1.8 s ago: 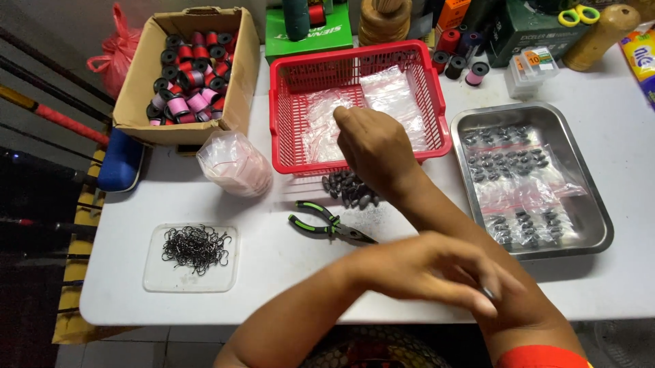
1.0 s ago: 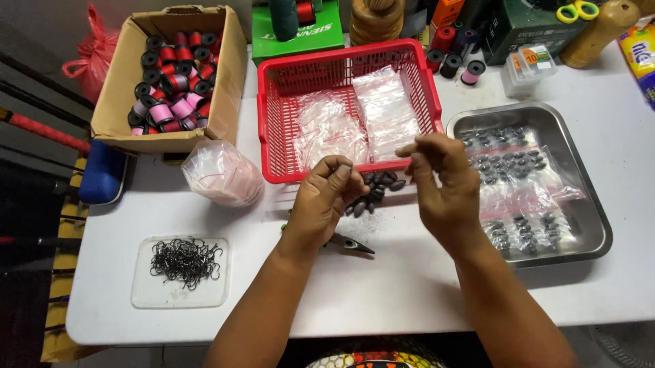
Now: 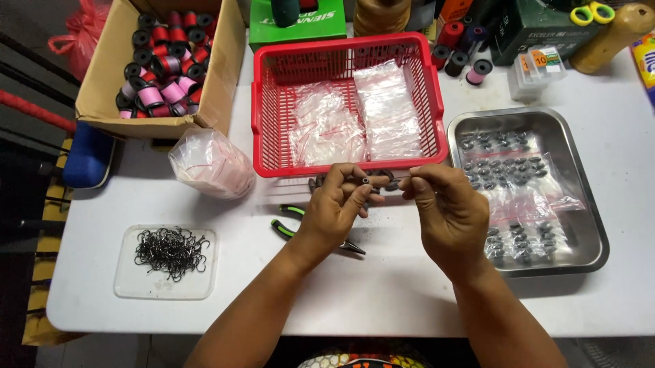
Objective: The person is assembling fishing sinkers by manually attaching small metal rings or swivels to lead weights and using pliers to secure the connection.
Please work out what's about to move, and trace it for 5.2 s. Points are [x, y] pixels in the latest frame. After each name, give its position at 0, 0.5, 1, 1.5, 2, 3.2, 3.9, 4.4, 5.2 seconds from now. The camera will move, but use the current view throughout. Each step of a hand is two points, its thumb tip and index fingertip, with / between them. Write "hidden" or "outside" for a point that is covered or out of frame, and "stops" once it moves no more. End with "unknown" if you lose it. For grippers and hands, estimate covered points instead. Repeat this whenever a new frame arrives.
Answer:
oval lead sinker: [365, 181] [373, 187] [379, 191] [379, 190] [379, 190] [382, 198] stops
thin metal wire: [399, 179] [390, 182] [393, 186] [387, 191] [391, 206] [391, 208] [392, 204] [388, 207] [394, 209]
left hand: [370, 185]/[366, 178] [373, 194]/[370, 182] [383, 193]/[386, 186] [378, 192]/[384, 182] [378, 191]/[385, 183] [383, 203]/[382, 194] [385, 202]/[385, 191] [381, 198]/[384, 190] [375, 197]/[387, 193]
right hand: [416, 179]/[412, 174] [408, 176]/[402, 173] [398, 169]/[392, 168] [390, 175]/[384, 175] [383, 180]/[380, 180] [388, 177]/[387, 182] [396, 173]/[393, 179] [384, 180]/[381, 186] [388, 179]/[385, 183]

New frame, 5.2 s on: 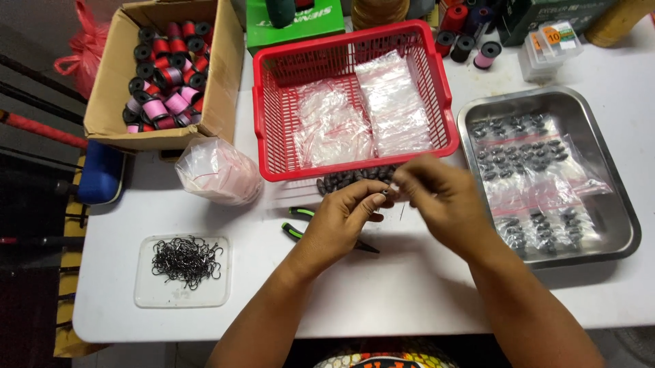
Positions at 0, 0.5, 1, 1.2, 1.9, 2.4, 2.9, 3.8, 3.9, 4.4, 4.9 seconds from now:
thin metal wire: [402, 204] [400, 202] [397, 200] [396, 202] [397, 204] [394, 212] [391, 213] [401, 212] [401, 208] stops
right hand: [394, 174]/[392, 179] [393, 176]/[388, 180] [401, 167]/[394, 172] [398, 171]/[391, 176] [396, 177]/[392, 179] [385, 183]/[384, 188] [382, 186]/[381, 188] [390, 179]/[387, 183] [398, 175]/[392, 176] stops

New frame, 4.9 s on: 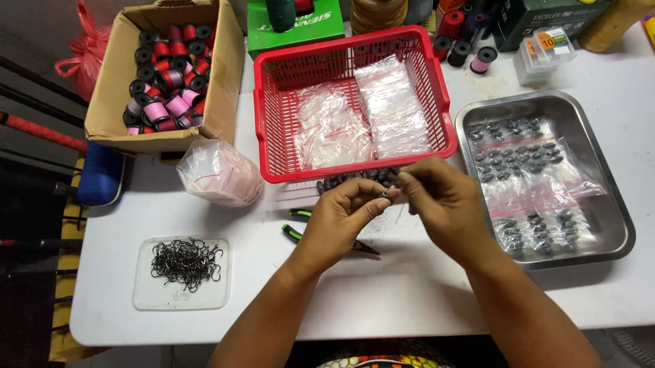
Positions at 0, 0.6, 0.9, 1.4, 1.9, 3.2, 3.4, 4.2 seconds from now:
thin metal wire: [401, 206] [398, 215] [437, 180] [422, 171] [435, 170] [442, 125] [442, 125] [431, 162]
left hand: [396, 199]/[396, 188] [383, 191]/[393, 188] [381, 196]/[392, 186] [386, 201]/[387, 186] [386, 201]/[391, 179] [388, 199]/[381, 189] [388, 198]/[380, 186] [390, 198]/[384, 183]
right hand: [400, 176]/[395, 178] [390, 184]/[384, 187] [453, 145]/[456, 151] [433, 167]/[435, 166] [455, 154]/[457, 156] [446, 131]/[447, 138] [446, 132]/[444, 138] [436, 152]/[437, 152]

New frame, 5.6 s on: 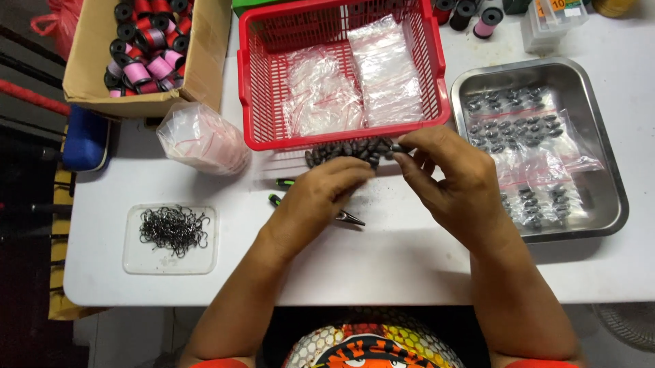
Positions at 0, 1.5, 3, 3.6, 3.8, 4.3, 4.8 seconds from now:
oval lead sinker: [399, 148] [422, 138] [363, 181] hidden hidden hidden hidden
green and black pliers: [316, 205] [318, 207] [324, 199] [328, 197] stops
left hand: [362, 182]/[372, 180] [324, 226]/[310, 193] [311, 169]/[309, 159] [341, 167]/[344, 156] stops
right hand: [401, 155]/[398, 141] [423, 144]/[431, 132] [367, 187]/[363, 177] [341, 201]/[335, 198] [347, 201]/[344, 201] [334, 196]/[331, 192] [343, 199]/[343, 201]

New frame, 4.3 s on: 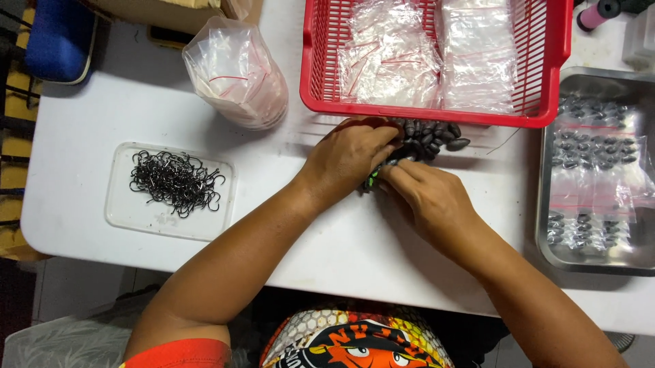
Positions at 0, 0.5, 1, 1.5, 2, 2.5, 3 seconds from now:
oval lead sinker: hidden hidden hidden hidden [454, 157] [457, 162] [420, 177]
left hand: [392, 147]/[399, 132] [393, 148]/[399, 134] [391, 149]/[396, 136] [391, 148]/[395, 132] [426, 173]/[444, 138] [431, 185]/[462, 158] [387, 147]/[389, 136]
right hand: [386, 182]/[384, 178] [393, 187]/[391, 189] [401, 195]/[396, 197] [412, 200]/[403, 195] [464, 161]/[452, 150] [460, 166]/[447, 153] [420, 188]/[419, 172]

